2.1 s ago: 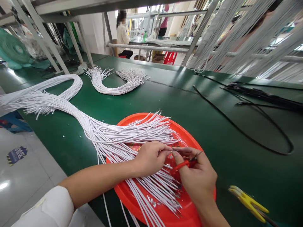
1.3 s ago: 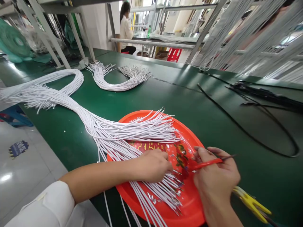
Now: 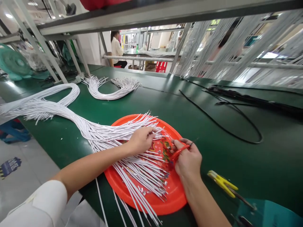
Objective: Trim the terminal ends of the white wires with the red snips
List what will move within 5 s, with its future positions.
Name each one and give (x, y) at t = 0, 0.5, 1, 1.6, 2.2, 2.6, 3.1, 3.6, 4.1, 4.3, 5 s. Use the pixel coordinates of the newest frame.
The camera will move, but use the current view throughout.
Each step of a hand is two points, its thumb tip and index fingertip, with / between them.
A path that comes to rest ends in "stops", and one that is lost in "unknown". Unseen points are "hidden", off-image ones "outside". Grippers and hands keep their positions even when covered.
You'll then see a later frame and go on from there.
red-handled snips: (181, 149) (177, 153) (174, 153) (177, 152) (171, 154) (172, 152) (178, 152) (174, 152) stops
single white wire: (155, 132) (160, 140) (159, 144) (161, 143) (158, 143) (159, 145) (161, 145) stops
left hand: (155, 135)/(157, 134) (157, 140)/(162, 139) (158, 144)/(161, 147) (159, 143)/(159, 145) (156, 144)/(158, 146) (157, 146)/(159, 148) (158, 144)/(161, 146) (157, 143)/(160, 146) (157, 144)/(159, 146) (157, 144)/(161, 144) (157, 143)/(161, 144)
right hand: (174, 139)/(181, 140) (167, 142)/(173, 142) (164, 142)/(170, 142) (167, 141)/(172, 143) (161, 145)/(167, 143) (163, 143)/(170, 144) (168, 141)/(174, 143) (164, 142)/(172, 145) (164, 142)/(174, 146) (163, 143)/(174, 146) (162, 143)/(171, 143)

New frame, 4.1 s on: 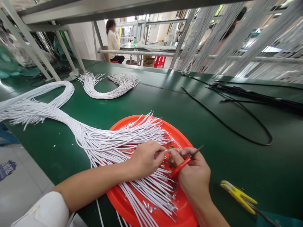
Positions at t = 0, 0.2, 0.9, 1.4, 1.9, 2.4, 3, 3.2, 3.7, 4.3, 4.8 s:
red-handled snips: (185, 163) (185, 162) (184, 162) (181, 162) (182, 162) (182, 162) (185, 163) (180, 163) (176, 161) (179, 163) (175, 163)
left hand: (164, 152)/(165, 154) (163, 152)/(167, 151) (163, 151)/(167, 152) (163, 151)/(165, 154) (164, 151)/(166, 153) (164, 150)/(167, 151) (164, 149)/(169, 146) (164, 150)/(166, 146) (161, 148)/(163, 144) (163, 148)/(165, 144) (161, 151)/(167, 145)
right hand: (171, 151)/(183, 155) (171, 151)/(183, 154) (170, 151)/(179, 150) (169, 150)/(177, 151) (169, 151)/(178, 152) (169, 151)/(177, 152) (171, 150)/(178, 149) (169, 151)/(175, 150) (164, 150)/(170, 144) (169, 151)/(176, 147) (169, 153)/(172, 147)

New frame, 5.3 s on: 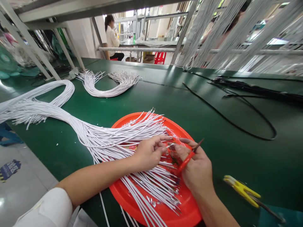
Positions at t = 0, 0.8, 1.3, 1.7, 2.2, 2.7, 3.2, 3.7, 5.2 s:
red-handled snips: (188, 158) (176, 144) (175, 146) (174, 147) (167, 146) stops
yellow spring clamp: (240, 189) (240, 189) (240, 189) (240, 189) (235, 185) (232, 206) (180, 196) (182, 195) (184, 173)
teal machine with green button: (281, 218) (281, 218) (281, 218) (281, 218) (281, 218) hidden hidden outside outside
single white wire: (169, 146) (169, 146) (170, 154) (172, 153) (174, 173) (166, 180) (165, 179) (165, 180) (167, 202)
left hand: (164, 148)/(170, 139) (165, 149)/(171, 138) (166, 154)/(176, 145) (167, 154)/(177, 144) (165, 173)/(185, 168) (158, 180)/(175, 176) (158, 179)/(172, 171) (157, 181)/(171, 176) (158, 201)/(175, 201)
right hand: (174, 146)/(179, 140) (176, 151)/(178, 137) (177, 152)/(167, 131) (175, 150)/(166, 135) (237, 191)/(232, 172) (238, 210)/(223, 189) (190, 201)/(181, 189) (191, 202)/(188, 196) (199, 211)/(201, 165)

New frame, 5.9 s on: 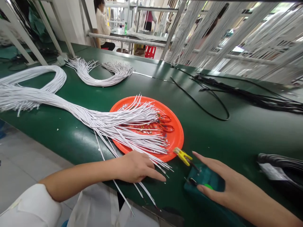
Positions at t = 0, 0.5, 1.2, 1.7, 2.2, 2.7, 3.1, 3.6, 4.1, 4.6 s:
yellow spring clamp: (183, 156) (175, 161) (162, 170) (158, 169) (161, 170) (161, 170) (160, 170) (161, 169) (161, 166) (160, 166)
teal machine with green button: (213, 195) (217, 197) (224, 199) stops
single white wire: (161, 172) (165, 160) (152, 164) (154, 163) (150, 166) (152, 163) (153, 161) stops
left hand: (147, 171)/(164, 178) (156, 159)/(170, 156) (149, 165)/(157, 159) (148, 165)/(161, 161) (147, 166)/(157, 163) (150, 163)/(159, 159) (148, 163)/(158, 158) (147, 163)/(157, 158) (148, 162)/(153, 157) (148, 162)/(152, 158)

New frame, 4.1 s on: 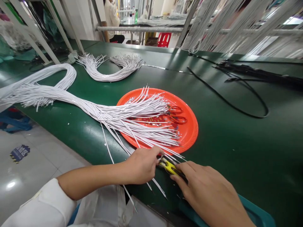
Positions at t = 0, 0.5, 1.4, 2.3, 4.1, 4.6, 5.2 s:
yellow spring clamp: (169, 166) (169, 166) (169, 167) (228, 145) stops
teal machine with green button: (252, 213) (252, 213) (252, 213) (254, 214) (230, 150) stops
single white wire: (160, 158) (159, 159) (159, 159) (158, 158) (179, 158) (171, 134) (174, 133)
left hand: (156, 161)/(162, 155) (155, 161)/(161, 156) (157, 161)/(164, 159) (156, 160)/(163, 159) (176, 159)/(173, 160) (170, 136)/(176, 135) (174, 135)/(175, 133)
right hand: (179, 171)/(181, 177) (179, 170)/(181, 175) (179, 170)/(180, 176) (173, 181)/(176, 158) unknown

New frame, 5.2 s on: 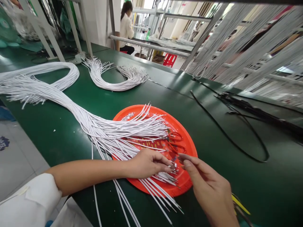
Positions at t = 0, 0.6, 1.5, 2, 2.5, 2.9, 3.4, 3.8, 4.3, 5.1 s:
red-handled snips: (174, 140) (171, 141) (190, 174) (181, 179) (173, 179) (172, 179) (171, 178) (194, 177) (190, 177) (189, 179)
single white wire: (171, 168) (169, 163) (169, 161) (169, 154) (168, 159) (169, 159) (168, 159) (169, 156) (169, 159) (169, 161)
left hand: (172, 172)/(173, 168) (169, 165)/(169, 166) (171, 164)/(168, 165) (169, 156)/(166, 157) (170, 161)/(167, 160) (169, 161)/(168, 163) (169, 163)/(167, 163) (168, 159)/(165, 159) (170, 162)/(168, 163) (169, 163)/(166, 162)
right hand: (186, 160)/(181, 157) (177, 148)/(172, 135) (172, 160)/(180, 154) (167, 168)/(171, 159) (166, 167)/(167, 160) (166, 166)/(167, 160) (165, 166)/(167, 160) (180, 158)/(184, 155) (173, 161)/(181, 155) (173, 162)/(180, 160)

